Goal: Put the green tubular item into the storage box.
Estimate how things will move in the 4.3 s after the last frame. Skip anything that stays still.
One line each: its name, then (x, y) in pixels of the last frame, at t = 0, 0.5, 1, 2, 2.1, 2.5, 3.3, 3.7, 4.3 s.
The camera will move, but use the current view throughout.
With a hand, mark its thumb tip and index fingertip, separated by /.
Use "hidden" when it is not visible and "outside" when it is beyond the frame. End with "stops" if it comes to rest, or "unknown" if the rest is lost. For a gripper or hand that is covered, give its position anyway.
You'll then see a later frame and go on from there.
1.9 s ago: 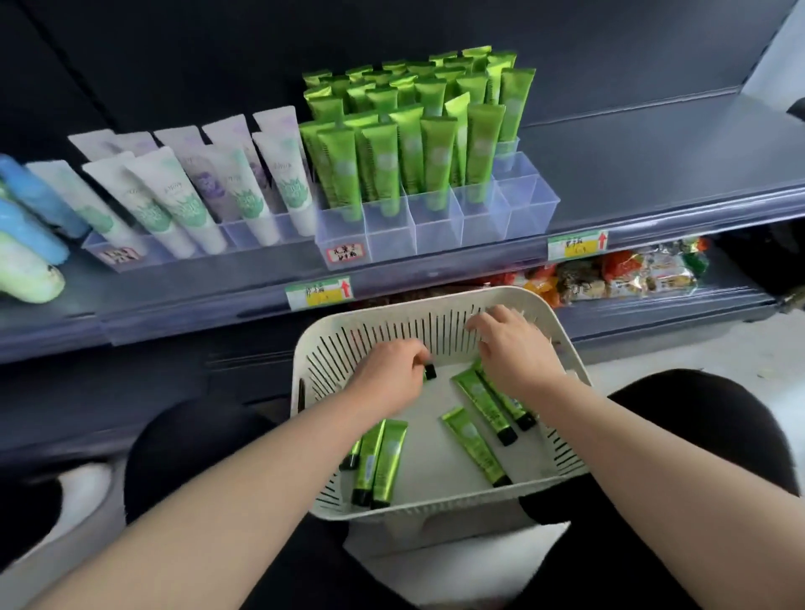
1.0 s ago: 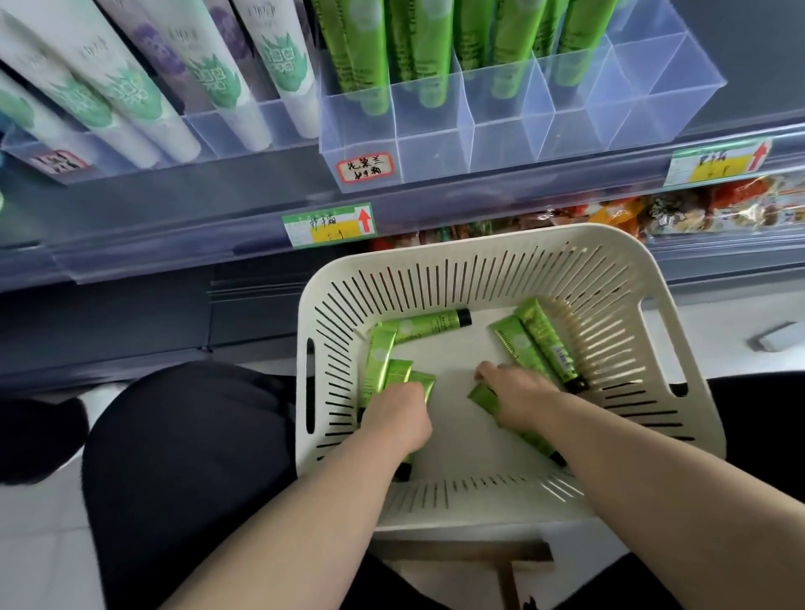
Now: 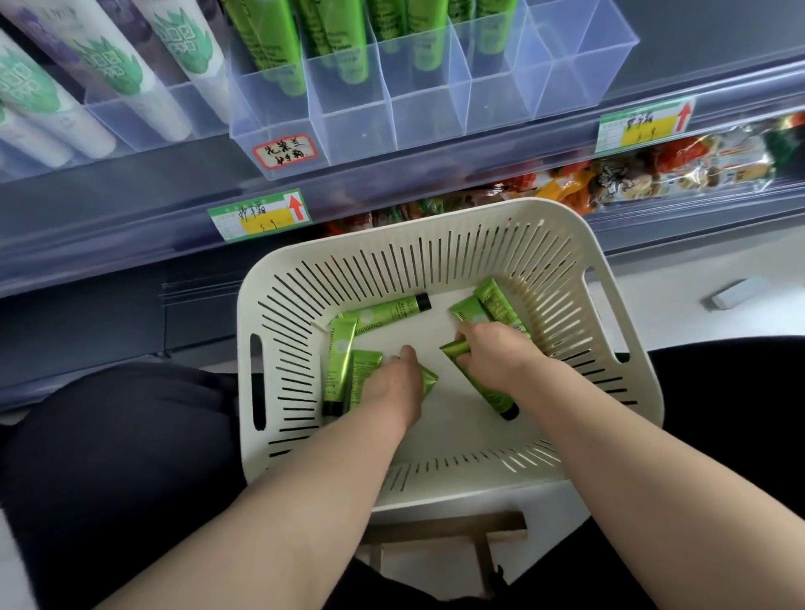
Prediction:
green tube with black cap: (424, 386) (397, 331) outside outside outside outside outside stops
green tube with black cap: (481, 380) (467, 325) outside outside outside outside outside stops
green tube with black cap: (364, 375) (364, 375) (364, 375) (364, 375) (364, 375) (364, 375) (364, 375) (368, 389) (380, 370)
green tube with black cap: (470, 312) (470, 312) (470, 312) (470, 312) (470, 312) (470, 312) (470, 312) (474, 321) (471, 385)
left hand: (403, 400)/(405, 364) (398, 314)/(401, 287) outside outside outside outside (349, 349)/(363, 337) (348, 375)/(360, 375) (375, 392)/(364, 371)
right hand: (459, 352)/(459, 336) (456, 292)/(447, 282) outside outside outside outside (509, 336)/(481, 319) (482, 332)/(472, 316) (466, 378)/(454, 335)

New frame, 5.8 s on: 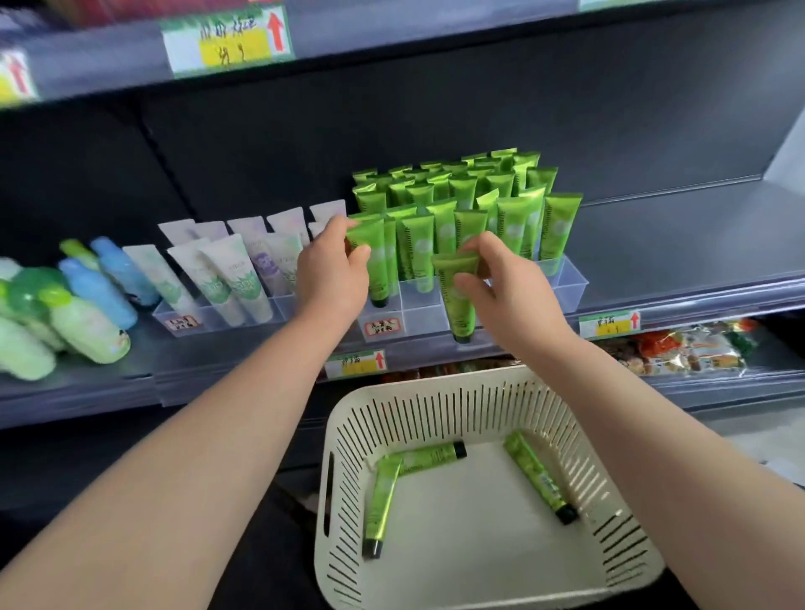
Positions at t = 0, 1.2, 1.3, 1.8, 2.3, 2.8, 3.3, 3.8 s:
green tube with black cap: (372, 258) (369, 278) stops
green tube with black cap: (458, 296) (425, 278) stops
green tube with black cap: (425, 458) (425, 458) (425, 458) (425, 458) (425, 458) (430, 455) (455, 495) (454, 474)
green tube with black cap: (541, 477) (541, 477) (541, 477) (534, 472) (510, 502) (517, 508) (514, 483) (506, 438)
left hand: (359, 240)/(355, 220) (366, 322)/(393, 315) (371, 332)/(398, 325) (400, 476)/(410, 462) (395, 493)/(405, 477) (401, 489)/(413, 448) (431, 507)/(429, 487) (440, 457)/(439, 441)
right hand: (459, 271)/(460, 252) (439, 258)/(448, 220) (459, 268)/(460, 242) (542, 468)/(530, 437) (502, 507)/(505, 476) (509, 499)/(501, 467) (499, 461)/(508, 452) (497, 415)/(500, 390)

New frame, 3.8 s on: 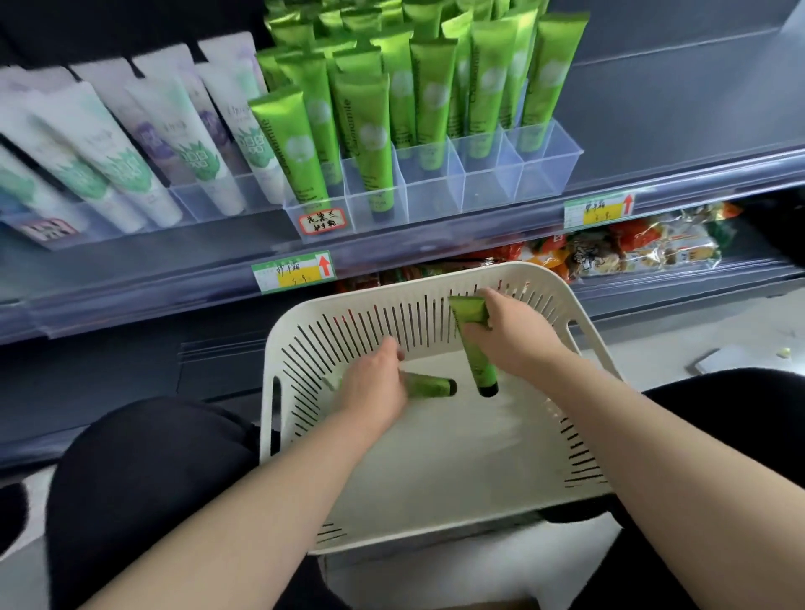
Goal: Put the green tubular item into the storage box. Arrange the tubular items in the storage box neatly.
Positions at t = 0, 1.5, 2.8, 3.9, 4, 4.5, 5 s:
green tube with black cap: (419, 385) (424, 100) stops
green tube with black cap: (475, 345) (526, 72) (491, 112) stops
green tube with black cap: (345, 412) (345, 412) (350, 430) (508, 208) (565, 143) (561, 93) (563, 118)
left hand: (402, 369)/(402, 352) (395, 8)/outside (339, 394)/(348, 398) (488, 189)/(482, 163) (478, 108)/(480, 85) (510, 52)/(494, 74) (412, 4)/outside
right hand: (467, 320)/(470, 292) (531, 46)/(545, 5) (494, 211)/(482, 176) (543, 136)/(535, 118) (613, 65)/(605, 49) (594, 21)/(581, 9) (571, 5)/outside

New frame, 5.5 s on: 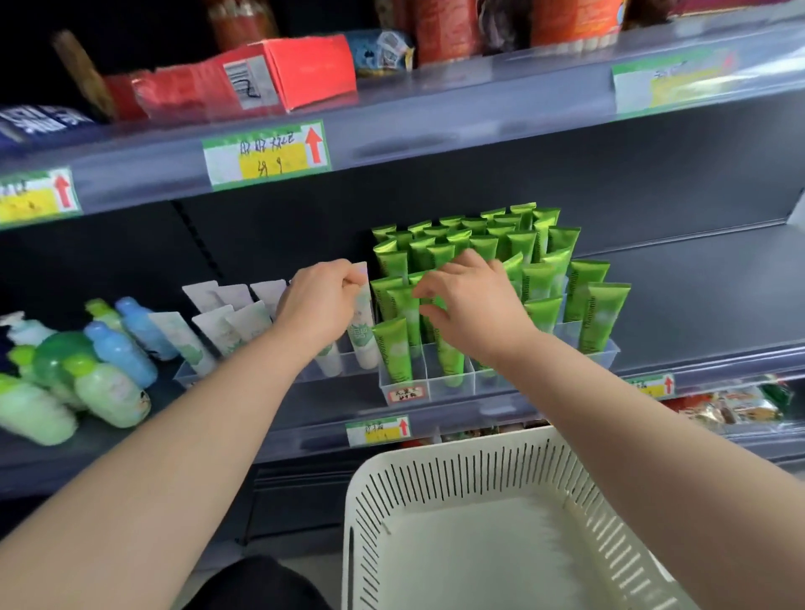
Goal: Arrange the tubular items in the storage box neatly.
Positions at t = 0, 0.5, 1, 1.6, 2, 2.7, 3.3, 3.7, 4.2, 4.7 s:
green tube with black cap: (450, 357) hidden hidden hidden (446, 343) (435, 348) stops
green tube with black cap: (491, 331) (491, 331) (491, 331) (491, 331) (491, 331) (491, 331) (491, 331) (491, 331) (485, 338) (481, 347)
green tube with black cap: (542, 316) (542, 316) (542, 316) (542, 316) (542, 316) (542, 316) (536, 335) (537, 337) (537, 359) (539, 331)
left hand: (348, 281)/(364, 281) (344, 274)/(362, 273) (395, 287)/(398, 285) (390, 288)/(387, 279) (432, 277)/(433, 268) (429, 282)/(425, 282) (486, 271)/(486, 266) (468, 276)/(467, 278) (460, 274)/(457, 267) (471, 262)/(472, 254)
right hand: (422, 300)/(416, 288) (389, 321)/(390, 317) (387, 324)/(390, 315) (382, 331)/(382, 308) (449, 312)/(450, 295) (430, 316)/(430, 312) (526, 295)/(520, 292) (524, 302)/(517, 297) (488, 301)/(483, 297) (531, 294)/(528, 283)

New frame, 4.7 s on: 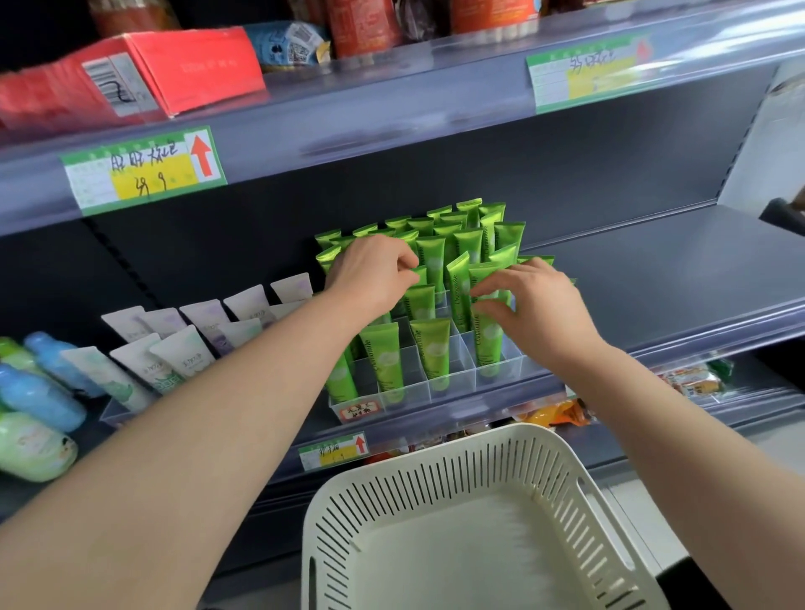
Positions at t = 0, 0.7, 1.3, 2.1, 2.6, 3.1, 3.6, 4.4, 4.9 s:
green tube with black cap: (538, 262) (538, 262) (538, 262) (538, 262) (538, 262) (538, 262) (538, 262) (518, 285) (515, 276)
green tube with black cap: (556, 303) (556, 303) (556, 303) (556, 303) (547, 319) (539, 319) (539, 319) (544, 320) (527, 322)
left hand: (414, 267)/(415, 258) (449, 258)/(451, 253) (481, 259)/(483, 258) (463, 271)/(458, 244) (480, 264)/(481, 243) (524, 249)/(531, 249) (498, 252)/(494, 243) (518, 246)/(520, 248) (500, 235)/(503, 228)
right hand: (476, 298)/(473, 286) (500, 298)/(489, 291) (499, 298)/(490, 291) (499, 293)/(485, 294) (550, 280)/(544, 271) (560, 283)/(547, 276) (561, 278)/(546, 277) (566, 280)/(550, 276) (544, 283)/(532, 279)

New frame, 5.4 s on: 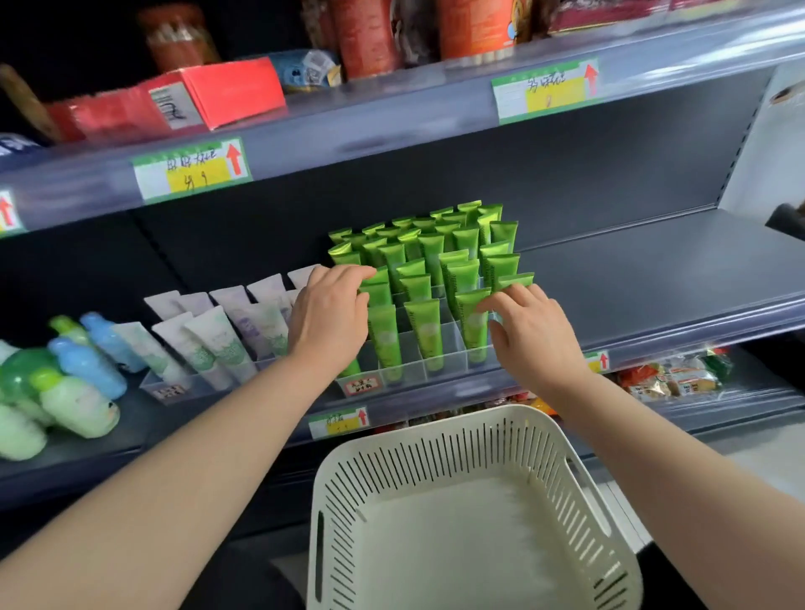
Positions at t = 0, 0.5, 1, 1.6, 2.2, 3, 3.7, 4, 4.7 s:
clear plastic divided storage box: (440, 351) (440, 351) (440, 351) (450, 346) (486, 336) (523, 327) (522, 327) (531, 323) (580, 311)
left hand: (360, 290)/(371, 268) (309, 378)/(310, 348) (330, 396)/(338, 397) (341, 394)/(354, 391) (407, 384)/(401, 371) (459, 374)/(448, 353) (452, 383)/(443, 335) (462, 381)/(453, 333) (524, 360)/(505, 317)
right hand: (498, 325)/(483, 309) (458, 384)/(445, 338) (473, 392)/(454, 344) (486, 386)/(470, 339) (493, 371)/(512, 326) (533, 361)/(550, 314) (534, 360)/(550, 312) (542, 356)/(559, 311) (589, 342)/(612, 296)

